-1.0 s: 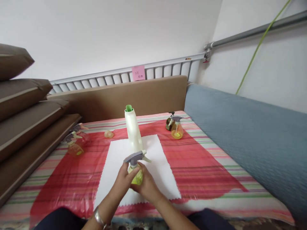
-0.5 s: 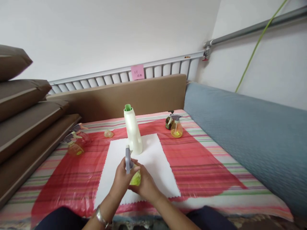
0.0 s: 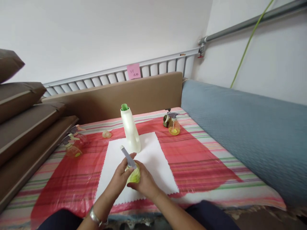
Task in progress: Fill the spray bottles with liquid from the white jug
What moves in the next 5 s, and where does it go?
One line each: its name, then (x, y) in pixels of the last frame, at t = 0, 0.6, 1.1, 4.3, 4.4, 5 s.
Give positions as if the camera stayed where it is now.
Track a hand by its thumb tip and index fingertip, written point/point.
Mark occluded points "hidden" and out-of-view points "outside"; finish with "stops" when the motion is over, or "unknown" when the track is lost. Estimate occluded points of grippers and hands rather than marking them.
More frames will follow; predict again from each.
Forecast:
yellow translucent spray bottle body: (134, 175) (133, 173) (133, 174) hidden (124, 175) (125, 175)
gray trigger spray head with tube: (129, 158) (68, 140) hidden (114, 159) stops
left hand: (135, 166)/(135, 156) (85, 141)/(86, 136) unknown
right hand: (129, 187)/(132, 161) (129, 187)/(134, 161) (131, 186)/(135, 162) (168, 133)/(171, 129) (147, 136)/(148, 132) (128, 131)/(133, 133)

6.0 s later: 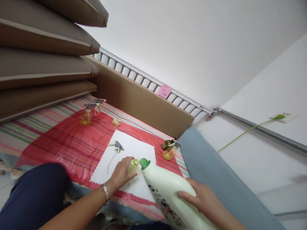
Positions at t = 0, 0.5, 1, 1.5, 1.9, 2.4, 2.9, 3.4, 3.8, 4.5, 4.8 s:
white jug with green spout: (175, 196) (180, 195) (183, 193) (183, 192) (184, 190) (184, 189) (184, 189) stops
right hand: (178, 192)/(180, 189) (178, 184)/(181, 182) (179, 182)/(184, 179) (178, 180)/(184, 176) (179, 180)/(185, 177) (178, 179)/(184, 175) stops

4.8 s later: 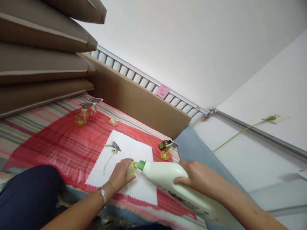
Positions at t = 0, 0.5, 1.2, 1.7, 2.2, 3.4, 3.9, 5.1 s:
gray trigger spray head with tube: (115, 147) (115, 147) (115, 147) (115, 147) (115, 147) (115, 147) (115, 146) (162, 146)
white jug with green spout: (182, 188) (182, 188) (182, 188) (182, 188) (171, 177) (146, 135) stops
right hand: (175, 179)/(182, 175) (175, 178)/(182, 174) (175, 178)/(182, 174) (175, 180)/(181, 175) (176, 164)/(176, 164) (145, 142)/(144, 141) (113, 150)/(116, 144) (161, 148)/(163, 140)

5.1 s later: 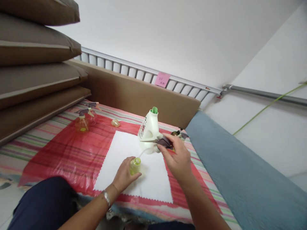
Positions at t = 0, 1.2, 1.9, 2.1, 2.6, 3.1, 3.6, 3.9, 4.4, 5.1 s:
yellow translucent spray bottle body: (135, 167) (135, 169) (134, 167) (135, 166) (137, 168) (135, 167) (136, 169) (134, 174) (131, 176) (133, 175)
gray trigger spray head with tube: (161, 142) (138, 154) stops
left hand: (139, 173)/(136, 158) (138, 176)/(137, 158) (140, 166)/(136, 158) (140, 163)/(138, 158) (141, 164)/(141, 159) (139, 163)/(136, 158) (142, 165)/(140, 158) (141, 163)/(140, 160) (141, 166)/(142, 161) (140, 163)/(139, 158)
right hand: (160, 146)/(162, 136) (139, 156)/(137, 156) (138, 157)/(139, 160) stops

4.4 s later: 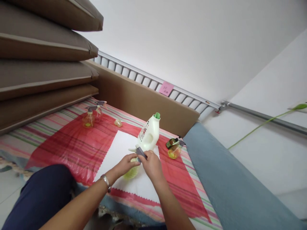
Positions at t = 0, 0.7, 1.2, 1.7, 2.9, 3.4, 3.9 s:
yellow translucent spray bottle body: (131, 172) (133, 172) (133, 171) (135, 169) (183, 169) (179, 160) (178, 161)
gray trigger spray head with tube: (141, 152) (139, 152) (139, 152) (140, 152) (190, 156) (186, 150) (185, 150)
left hand: (141, 163)/(142, 159) (140, 161)/(139, 157) (141, 163)/(141, 159) (141, 160)/(140, 159) (123, 166)/(121, 160) stops
right hand: (140, 155)/(141, 157) (140, 155)/(141, 157) (139, 155)/(140, 158) (139, 154)/(141, 158) (189, 154)/(190, 156) (186, 149)/(186, 148) (184, 148)/(184, 147)

